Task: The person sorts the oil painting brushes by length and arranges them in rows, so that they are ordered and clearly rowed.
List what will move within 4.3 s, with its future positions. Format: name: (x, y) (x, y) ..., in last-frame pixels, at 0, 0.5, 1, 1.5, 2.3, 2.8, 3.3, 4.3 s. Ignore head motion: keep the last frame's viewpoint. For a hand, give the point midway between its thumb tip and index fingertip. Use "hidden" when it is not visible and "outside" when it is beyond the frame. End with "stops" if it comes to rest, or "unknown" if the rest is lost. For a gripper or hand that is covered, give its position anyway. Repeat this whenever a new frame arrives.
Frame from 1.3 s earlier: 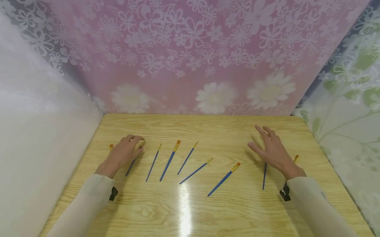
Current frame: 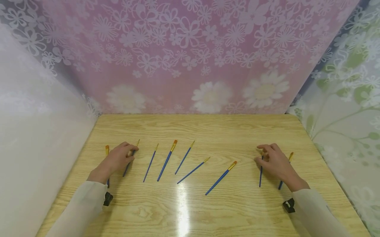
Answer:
thin blue paintbrush: (261, 169) (259, 168) (261, 167) (261, 164) (261, 164) (260, 164) (258, 154) (245, 137)
right hand: (259, 153) (260, 158) (258, 157) (257, 154) (261, 161) (261, 161) (259, 150) (245, 135)

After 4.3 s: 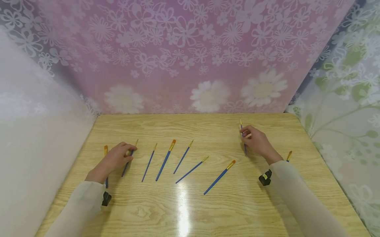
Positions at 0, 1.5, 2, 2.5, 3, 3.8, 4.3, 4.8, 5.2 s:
thin blue paintbrush: (243, 136) (231, 133) stops
right hand: (244, 134) (233, 133) (232, 133) (237, 133) (244, 137) (264, 143) (278, 152) (286, 157) (288, 160)

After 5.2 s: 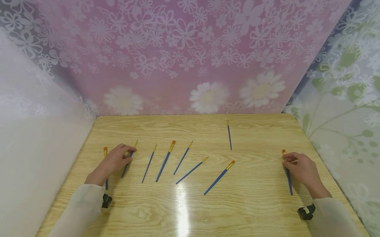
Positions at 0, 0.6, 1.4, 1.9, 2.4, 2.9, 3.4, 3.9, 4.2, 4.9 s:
thick blue flat paintbrush: (288, 172) (291, 172) (291, 171) (290, 170) (285, 166) (275, 165) (265, 166) (257, 171) (253, 174) (249, 177)
right hand: (286, 160) (283, 160) (287, 162) (288, 162) (283, 158) (274, 157) (264, 158) (256, 161) (251, 166) (247, 170)

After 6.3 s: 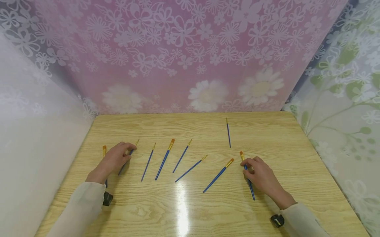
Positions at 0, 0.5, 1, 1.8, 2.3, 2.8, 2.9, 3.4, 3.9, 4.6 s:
thin blue paintbrush: (129, 157) (129, 154) (128, 155) (128, 155) (129, 151) (143, 144) (146, 142) (165, 138) (182, 135) (202, 133)
left hand: (139, 152) (139, 150) (137, 151) (137, 152) (140, 145) (152, 137) (155, 137) (173, 134) (189, 132) (208, 132)

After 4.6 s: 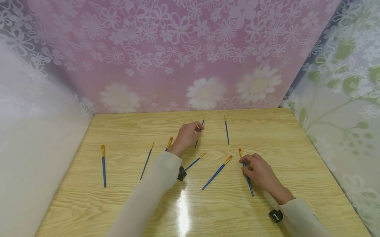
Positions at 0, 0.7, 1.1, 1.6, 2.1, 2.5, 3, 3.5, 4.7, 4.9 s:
thin blue paintbrush: (200, 131) (212, 130) (217, 130) stops
left hand: (206, 130) (217, 131) (223, 131) (225, 131) (225, 132) (226, 132) (227, 133) (221, 137) (225, 167) (225, 168)

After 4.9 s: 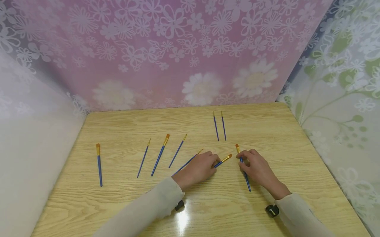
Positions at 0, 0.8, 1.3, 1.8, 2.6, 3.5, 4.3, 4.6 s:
thick blue flat paintbrush: (243, 167) (243, 167) (243, 167) (243, 167) (243, 167) (235, 168) stops
thick blue flat paintbrush: (213, 168) (212, 167) (216, 167) (222, 168) stops
left hand: (222, 165) (220, 164) (224, 161) (229, 163) (230, 163) (204, 155) (195, 162) (195, 163)
right hand: (242, 161) (242, 161) (242, 161) (242, 161) (241, 161) (234, 161) stops

